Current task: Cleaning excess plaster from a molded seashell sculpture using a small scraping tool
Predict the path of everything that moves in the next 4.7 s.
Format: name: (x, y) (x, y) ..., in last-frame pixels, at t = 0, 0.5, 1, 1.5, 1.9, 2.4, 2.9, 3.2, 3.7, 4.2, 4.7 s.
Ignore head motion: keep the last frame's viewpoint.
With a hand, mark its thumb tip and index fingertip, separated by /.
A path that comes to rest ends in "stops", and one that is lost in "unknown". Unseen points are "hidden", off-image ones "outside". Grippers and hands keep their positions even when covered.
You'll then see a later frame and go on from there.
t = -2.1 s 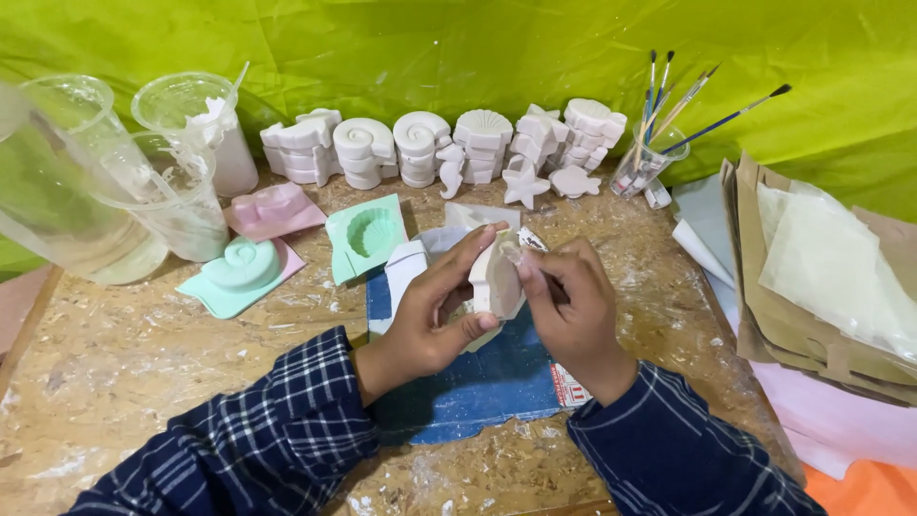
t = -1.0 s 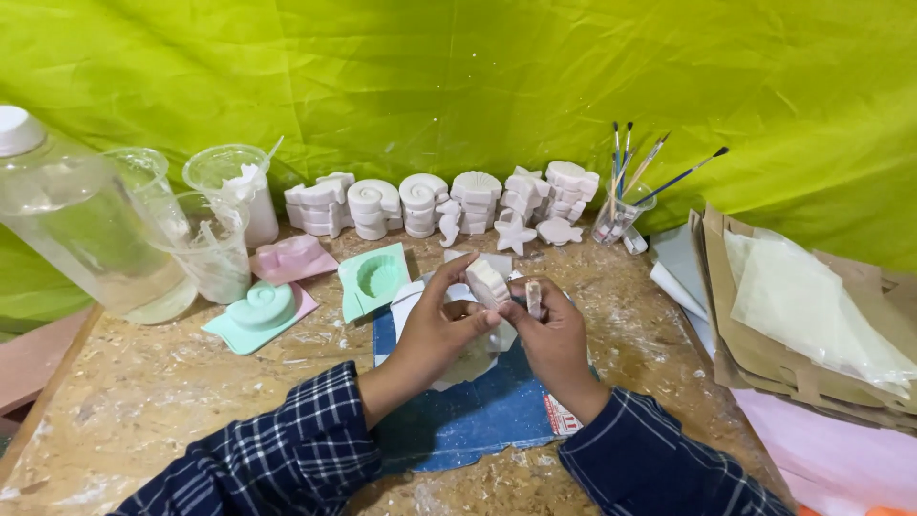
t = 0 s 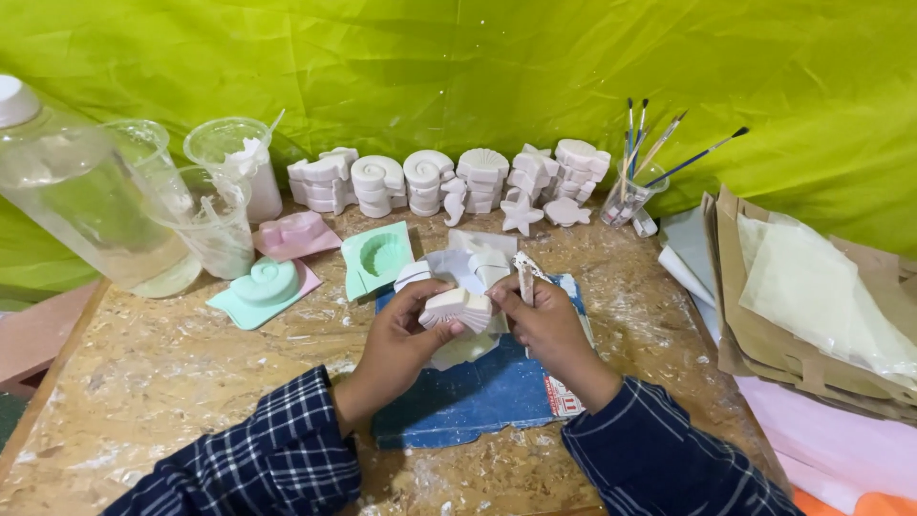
white plaster scallop shell: (457, 311) (468, 327) (454, 310) (456, 314) (466, 327) (466, 328) (455, 312) (445, 306) (452, 319) stops
small plaster-covered scraping tool: (524, 281) (521, 295) (518, 303) (530, 287) (528, 289) (522, 290) (511, 303) (518, 280) (484, 280) (457, 309) (461, 301)
left hand: (463, 326)/(452, 282) (462, 337)/(468, 307) (451, 322)/(450, 286) (459, 330)/(442, 288) (466, 342)/(457, 317) (462, 342)/(457, 312) (460, 329)/(440, 296) (447, 310)/(436, 277) (442, 308)/(459, 277) (439, 307)/(460, 273) (440, 315)/(463, 281)
right hand: (497, 289)/(493, 295) (484, 319)/(487, 313) (481, 306)/(474, 283) (504, 282)/(490, 287) (496, 293)/(492, 302) (492, 292)/(488, 298) (484, 299)/(470, 289) (520, 288)/(519, 276) (505, 291)/(481, 266) (479, 316)/(456, 292) (485, 312)/(463, 286)

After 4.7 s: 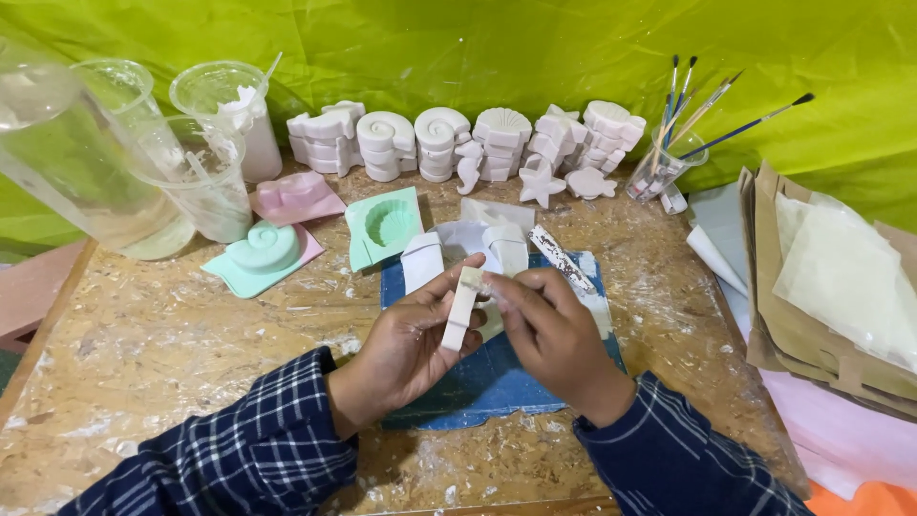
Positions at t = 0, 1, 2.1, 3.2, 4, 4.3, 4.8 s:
white plaster scallop shell: (461, 307) (463, 308) (455, 298) (458, 298) (440, 275) stops
small plaster-covered scraping tool: (480, 288) (488, 291) (494, 274) (489, 274) (476, 286) (474, 286) (464, 296)
left hand: (455, 300)/(480, 263) (481, 325)/(484, 254) (436, 282)/(470, 251) (464, 283)/(481, 275) (444, 260)/(450, 257) (446, 252)/(450, 254) (436, 256)/(436, 256)
right hand: (507, 301)/(484, 272) (504, 300)/(491, 276) (510, 290)/(499, 262) (520, 278)/(500, 265) (506, 296)/(485, 279) (504, 293)/(483, 274) (496, 301)/(476, 286)

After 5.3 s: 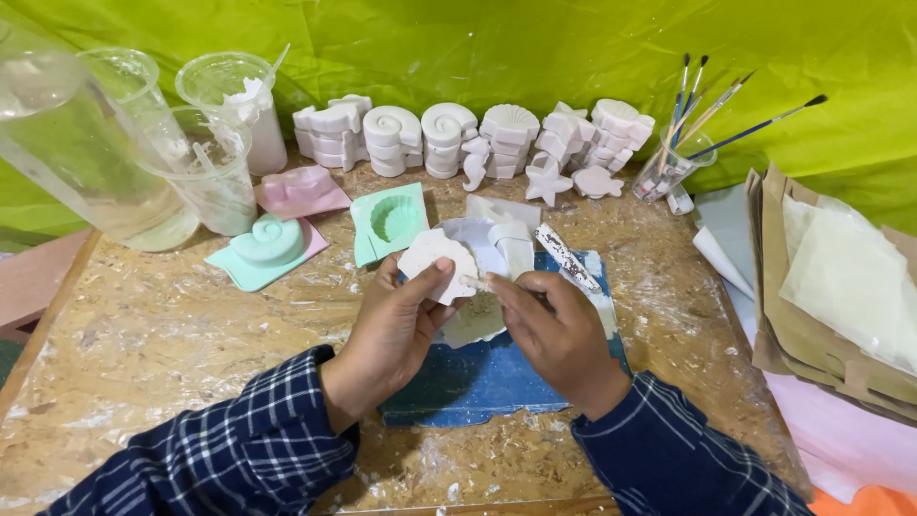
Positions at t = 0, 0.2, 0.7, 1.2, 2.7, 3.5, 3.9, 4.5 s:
white plaster scallop shell: (438, 267) (436, 266) (434, 269) (445, 275) (455, 273) (464, 269) stops
small plaster-covered scraping tool: (479, 284) (478, 285) (471, 285) (487, 278) (466, 294) (548, 237) (558, 266) (576, 319)
left hand: (444, 257)/(434, 253) (443, 256)/(428, 251) (438, 257)/(427, 247) (442, 266)/(430, 261) (439, 263)/(449, 239) (456, 294)/(449, 236) (469, 306)/(459, 238) (441, 291)/(454, 244)
right hand: (512, 292)/(489, 275) (510, 292)/(489, 277) (501, 296)/(482, 276) (507, 292)/(496, 270) (498, 305)/(480, 291) (560, 246)/(556, 218) (501, 283)/(504, 226) (450, 366)/(450, 305)

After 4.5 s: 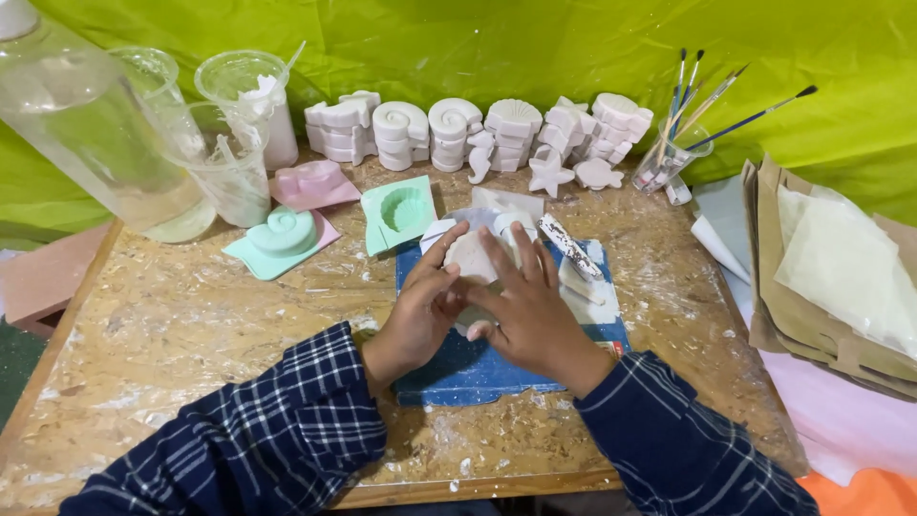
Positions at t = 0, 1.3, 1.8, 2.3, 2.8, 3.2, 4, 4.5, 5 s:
white plaster scallop shell: (476, 257) (469, 247) (484, 257) (485, 256) (505, 253) (527, 250) (488, 269) stops
left hand: (451, 273)/(462, 231) (446, 257)/(446, 227) (445, 257)/(465, 233) (440, 252)/(463, 231) (469, 268)/(479, 229) (468, 254)/(472, 225) (479, 267)/(494, 260) (470, 269)/(483, 259) (480, 271)/(491, 258)
right hand: (461, 343)/(459, 288) (465, 336)/(451, 271) (483, 299)/(490, 228) (472, 336)/(453, 296) (503, 279)/(529, 214) (573, 242)/(533, 223) (566, 305)/(554, 214) (556, 305)/(547, 228) (565, 282)/(542, 222)

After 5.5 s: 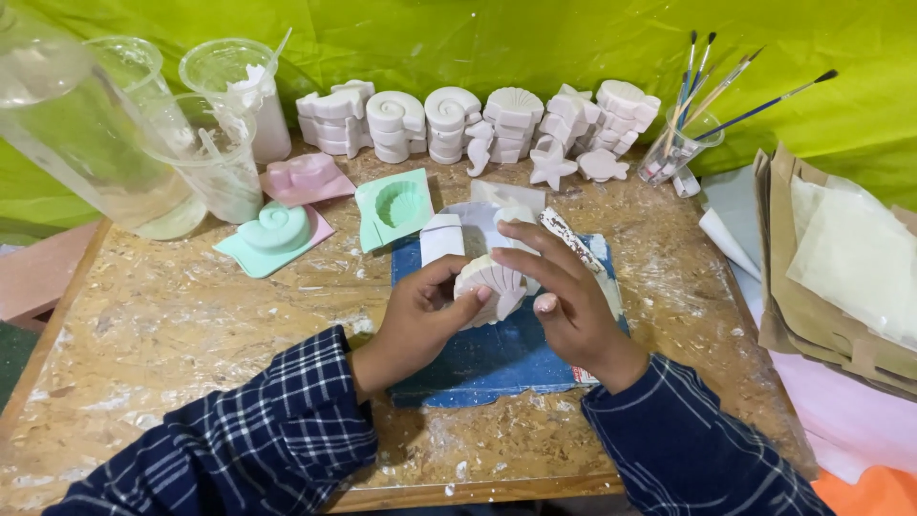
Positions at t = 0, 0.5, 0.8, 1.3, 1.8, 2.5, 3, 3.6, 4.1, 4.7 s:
white plaster scallop shell: (490, 288) (498, 293) (500, 295) (477, 278) (478, 277) (471, 279) (477, 279) (489, 271) (487, 275) (498, 290)
left hand: (488, 291)/(493, 270) (492, 304)/(497, 277) (495, 305)/(500, 280) (470, 274)/(476, 269) (469, 268)/(483, 266) (439, 252)/(483, 258) (427, 251)/(482, 255) (493, 290)/(481, 264) (487, 291)/(482, 267) (495, 305)/(493, 285)
right hand: (545, 308)/(488, 248) (525, 275)/(519, 238) (526, 255)/(521, 239) (521, 301)/(495, 248) (514, 306)/(494, 245) (516, 294)/(503, 216) (495, 343)/(461, 284) (511, 275)/(510, 240) (525, 315)/(483, 256) (552, 289)/(501, 244)

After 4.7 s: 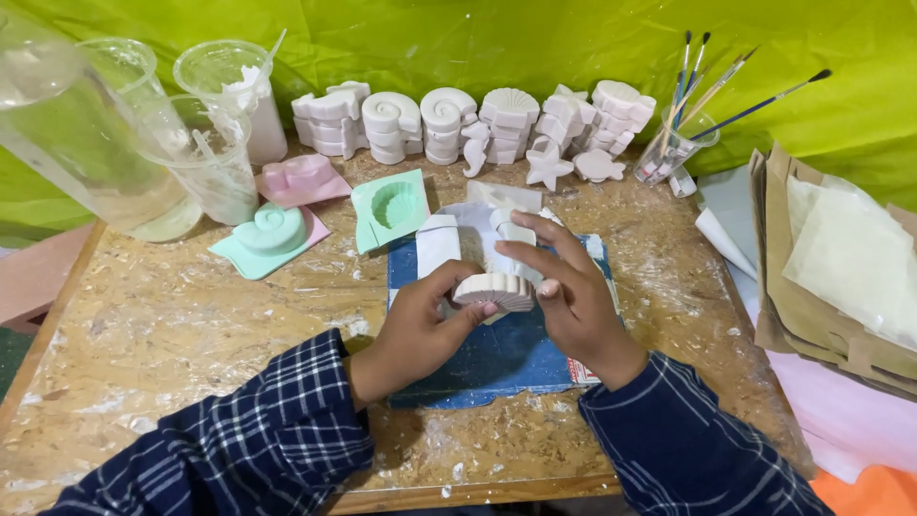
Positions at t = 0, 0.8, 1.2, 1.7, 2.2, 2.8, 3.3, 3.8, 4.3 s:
white plaster scallop shell: (493, 291) (490, 287) (482, 277) (487, 285) (487, 289) (509, 268) (522, 265) (504, 283) (492, 265)
left hand: (491, 306)/(488, 285) (482, 302)/(483, 278) (477, 291)/(475, 267) (483, 303)/(481, 281) (487, 305)/(485, 279) (455, 263)/(464, 238) (459, 270)/(477, 255) (497, 283)/(499, 258) (469, 273)/(468, 256)
right hand: (546, 289)/(496, 245) (572, 309)/(520, 259) (545, 323)/(496, 260) (525, 298)/(490, 239) (516, 324)/(481, 259) (529, 258)/(525, 214) (549, 245)/(543, 207) (515, 267)/(517, 213) (698, 121)/(744, 103)

